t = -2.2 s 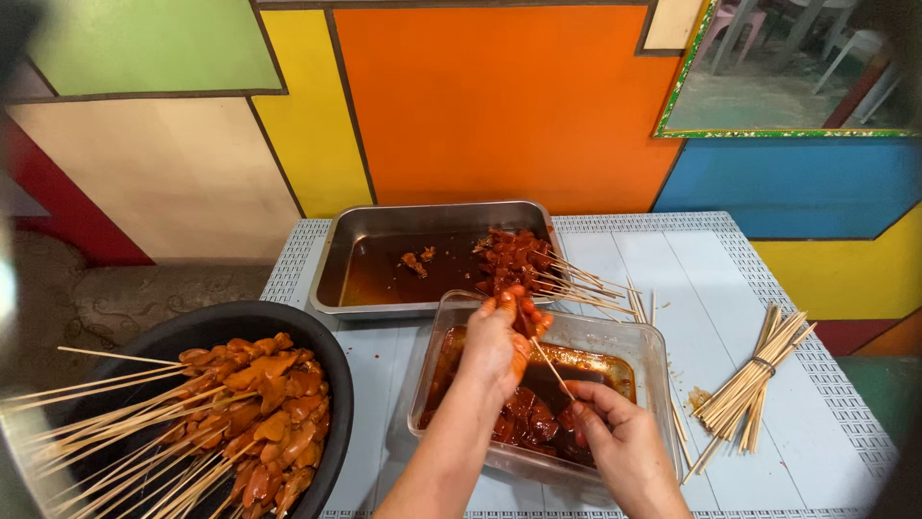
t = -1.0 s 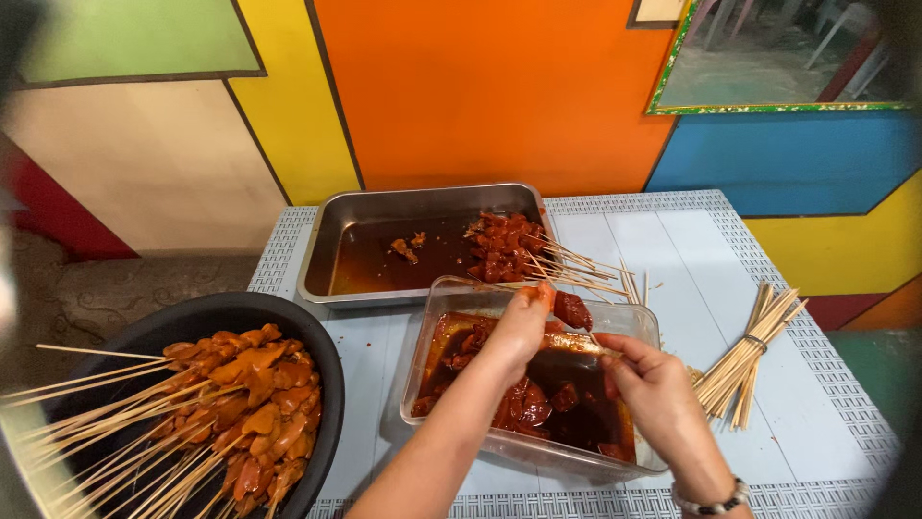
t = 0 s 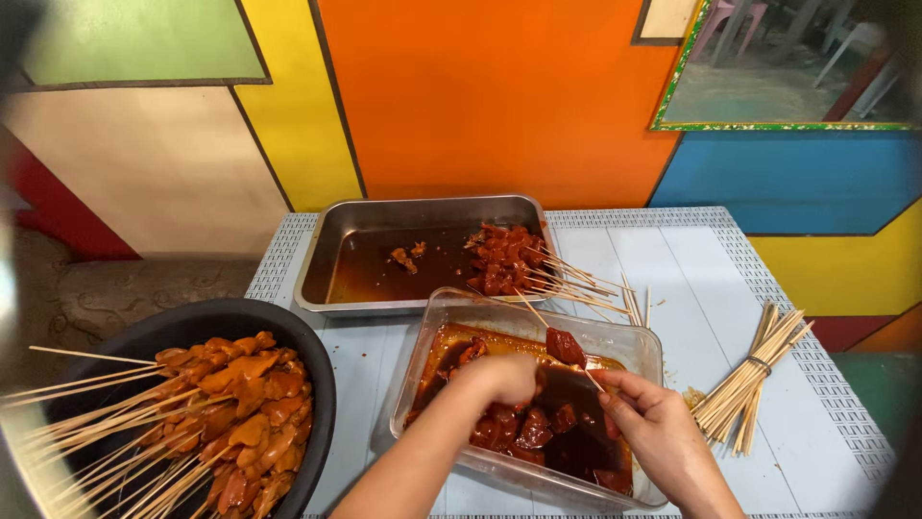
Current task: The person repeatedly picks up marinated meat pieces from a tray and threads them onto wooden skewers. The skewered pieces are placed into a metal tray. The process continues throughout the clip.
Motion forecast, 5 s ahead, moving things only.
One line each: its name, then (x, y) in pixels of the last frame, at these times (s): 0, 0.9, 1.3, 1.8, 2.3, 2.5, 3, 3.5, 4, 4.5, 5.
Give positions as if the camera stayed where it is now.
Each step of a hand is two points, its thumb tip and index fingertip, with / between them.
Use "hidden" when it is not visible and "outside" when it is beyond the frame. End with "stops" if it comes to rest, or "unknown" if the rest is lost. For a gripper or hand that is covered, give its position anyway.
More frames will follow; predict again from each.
wooden skewer: (565, 346) (534, 375) (534, 376) (533, 372) (530, 360) (531, 359) (526, 364) (525, 369) (526, 367) stops
marinated meat piece: (565, 346) (535, 376) (534, 376) (533, 371) (531, 359) (532, 359) (526, 364) (526, 369) (526, 367) stops
marinated meat piece: hidden (479, 314) (482, 319) (485, 313) (482, 296) (489, 297) (486, 300) (465, 292) (470, 294) (486, 297) (489, 302)
left hand: (532, 389)/(526, 387) (461, 296)/(473, 297) (468, 299)/(481, 297) (476, 299)/(490, 301) (472, 279)/(481, 270) (476, 279)/(488, 274) (467, 280)/(481, 276) (450, 284)/(455, 272) (453, 282)/(461, 273) (473, 281)/(485, 275) (478, 282)/(491, 283)
right hand: (599, 394)/(591, 377) (577, 424)/(568, 409) (573, 424)/(564, 411) (575, 422)/(568, 407) (566, 412)/(558, 393) (566, 413)/(560, 395) (556, 415)/(551, 397) (561, 420)/(556, 401) (561, 418)/(554, 399) (563, 415)/(557, 393) (555, 413)/(551, 395)

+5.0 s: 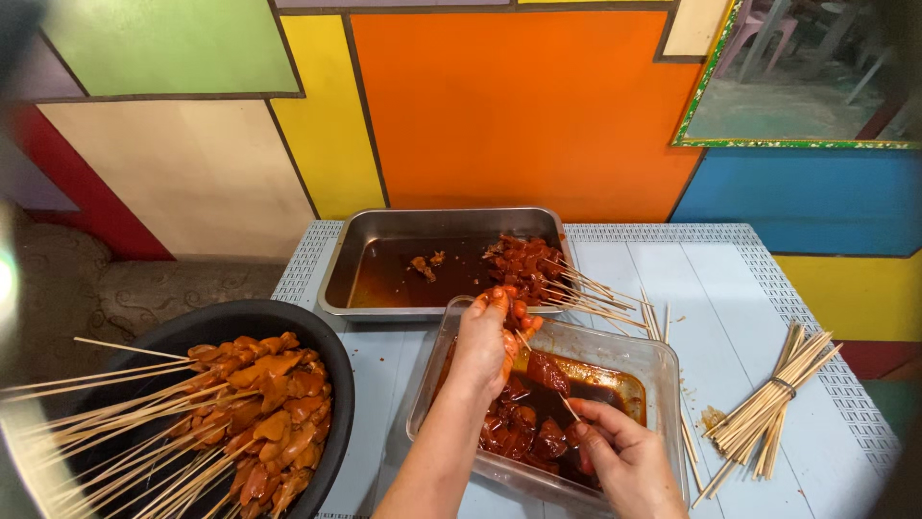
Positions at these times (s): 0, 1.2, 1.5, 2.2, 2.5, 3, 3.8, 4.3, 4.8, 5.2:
wooden skewer: (546, 373) (544, 375) (536, 365) (539, 358) (592, 368) (607, 372) (578, 388) (575, 393) (564, 385) (558, 391)
marinated meat piece: (547, 373) (541, 368) (539, 365) (549, 368) (601, 377) (614, 383) (588, 396) (584, 397) (570, 389) (570, 400)
marinated meat piece: (513, 313) (520, 323) (528, 342) (533, 340) (572, 346) (584, 350) (552, 366) (552, 369) (535, 362) (536, 373)
left hand: (502, 292)/(515, 294) (501, 300)/(515, 306) (510, 310)/(524, 311) (507, 312)/(529, 320) (538, 337)/(543, 339) (591, 436)/(601, 428) (503, 327)/(509, 308) (489, 320)/(500, 310) (512, 329)/(530, 331) (482, 313)/(498, 313)
right hand: (576, 426)/(572, 407) (568, 423)/(560, 403) (559, 415)/(550, 395) (569, 413)/(560, 390) (636, 426)/(625, 403) (651, 436)/(636, 412) (631, 442)/(615, 423) (628, 443)/(612, 423) (610, 434)/(599, 415) (613, 445)/(597, 429)

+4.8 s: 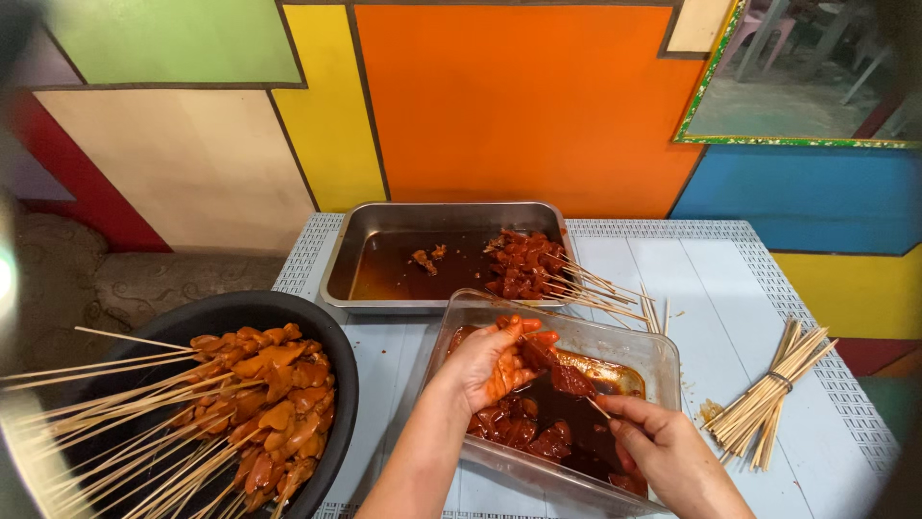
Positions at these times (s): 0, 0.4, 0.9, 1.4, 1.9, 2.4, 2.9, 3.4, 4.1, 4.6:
wooden skewer: (566, 378) (560, 384) (559, 379) (555, 377) (554, 375) (572, 275) (559, 285) hidden hidden hidden
wooden skewer: hidden hidden hidden hidden hidden hidden hidden hidden (644, 338) (567, 368)
marinated meat piece: (572, 382) (571, 393) (568, 387) (561, 382) (549, 368) (549, 265) hidden hidden hidden hidden
marinated meat piece: (537, 355) (538, 366) (536, 358) (531, 351) (527, 344) (528, 256) hidden hidden hidden hidden
left hand: (515, 322)/(533, 324) (485, 306)/(501, 307) (490, 305)/(508, 306) (505, 305)/(526, 303) (502, 303)/(523, 305) (540, 366)/(512, 343) (508, 423)/(514, 379) (506, 432)/(519, 421) (515, 361)/(520, 343) (499, 377)/(502, 372)
right hand: (612, 426)/(600, 408) (614, 437)/(598, 422) (607, 431)/(591, 416) (596, 428)/(583, 411) (586, 431)/(586, 408) (627, 301)/(615, 293) (593, 292)/(577, 288) (690, 368)/(687, 369) (680, 380)/(667, 359) (611, 417)/(596, 404)

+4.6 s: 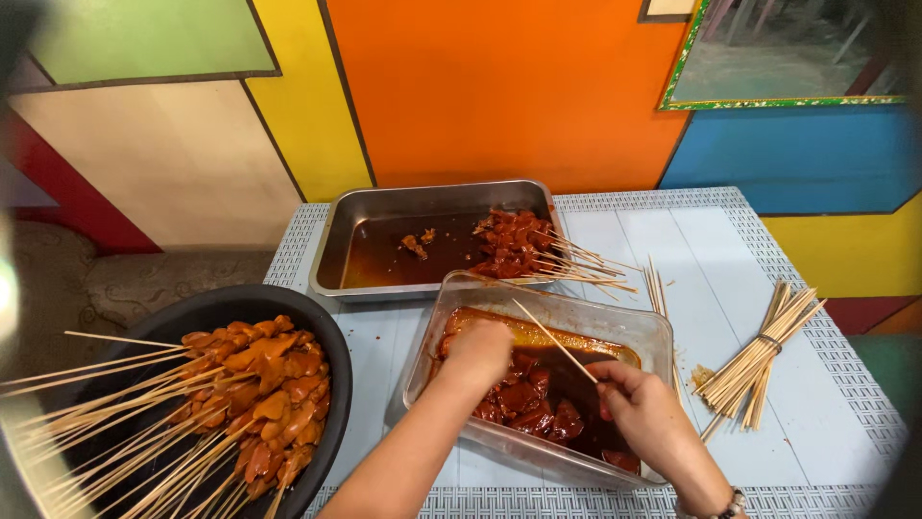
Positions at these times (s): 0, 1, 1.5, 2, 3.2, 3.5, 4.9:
wooden skewer: (558, 343) (555, 345) (563, 339) (555, 353) (546, 353) (558, 340) (542, 353)
marinated meat piece: hidden hidden (528, 355) (495, 302) (488, 297) (499, 308) (486, 298)
left hand: (492, 357)/(496, 351) (510, 435)/(515, 417) (527, 370)/(538, 358) (486, 297)/(488, 281) (482, 293)/(489, 276) (499, 319)/(507, 287) (479, 292)/(497, 288)

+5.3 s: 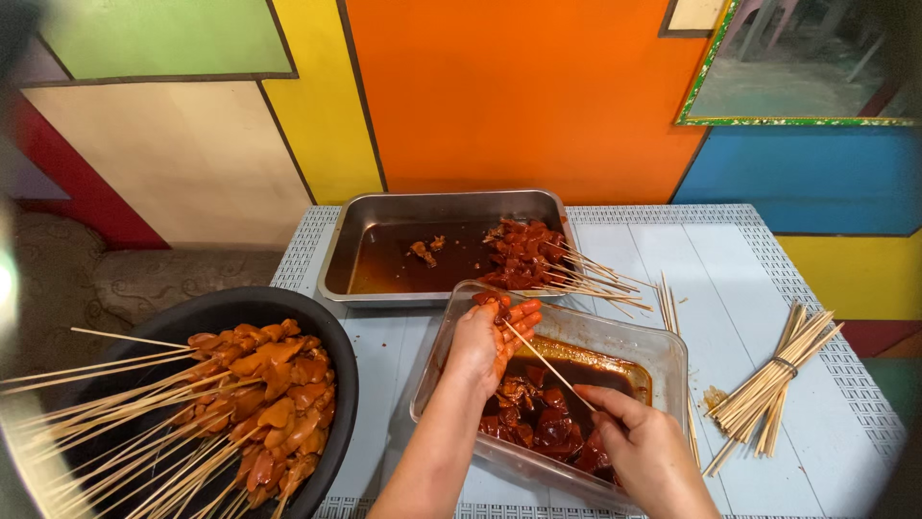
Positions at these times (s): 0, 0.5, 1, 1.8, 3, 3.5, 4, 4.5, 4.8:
wooden skewer: (550, 366) (543, 365) (539, 363) (530, 364) (572, 332) (585, 349) (575, 356) (562, 372) (563, 370)
marinated meat piece: (493, 304) (495, 302) (505, 306) (502, 314) (573, 333) (587, 351) (578, 359) (566, 376) (568, 374)
marinated meat piece: hidden hidden hidden hidden hidden hidden (517, 344) (499, 313) (502, 310)
left hand: (491, 301)/(510, 301) (494, 300)/(512, 302) (504, 304)/(527, 305) (485, 296)/(502, 297) (538, 328)/(541, 332) (557, 448)/(560, 435) (515, 326)/(526, 320) (488, 306)/(500, 293) (491, 303)/(506, 290)
right hand: (596, 418)/(582, 390) (580, 411)/(566, 395) (566, 405)/(555, 390) (562, 407)/(546, 390) (604, 384)/(592, 367) (622, 404)/(608, 386) (611, 407)/(601, 395) (602, 416)/(592, 409) (605, 417)/(595, 408)

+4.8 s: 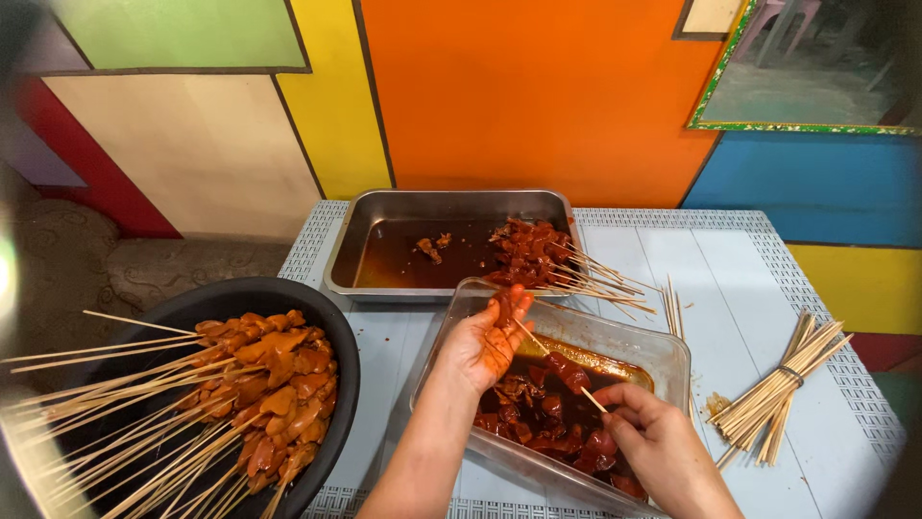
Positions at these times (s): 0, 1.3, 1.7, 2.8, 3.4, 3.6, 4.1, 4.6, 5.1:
wooden skewer: (563, 368) (563, 359) (561, 363) (549, 356) (534, 336) (524, 345) (541, 332) (586, 348) (589, 349)
marinated meat piece: (568, 372) (565, 358) (564, 365) (549, 353) (540, 340) (527, 336) (548, 336) (587, 351) (590, 354)
marinated meat piece: (504, 307) (510, 299) (512, 303) (525, 305) (526, 316) (515, 314) (532, 311) (564, 319) (567, 321)
left hand: (493, 299)/(509, 287) (494, 279)/(520, 280) (499, 282)/(513, 284) (512, 283)/(529, 292) (510, 294)/(529, 302) (491, 287)/(511, 297) (507, 289)/(536, 302) (554, 351)/(553, 350) (540, 370)/(536, 358)
right hand: (603, 416)/(594, 407) (607, 414)/(593, 396) (604, 413)/(595, 399) (576, 401)/(567, 392) (561, 386)/(552, 378) (558, 394)/(549, 380) (575, 391)/(568, 377) (630, 404)/(618, 395) (633, 411)/(622, 402)

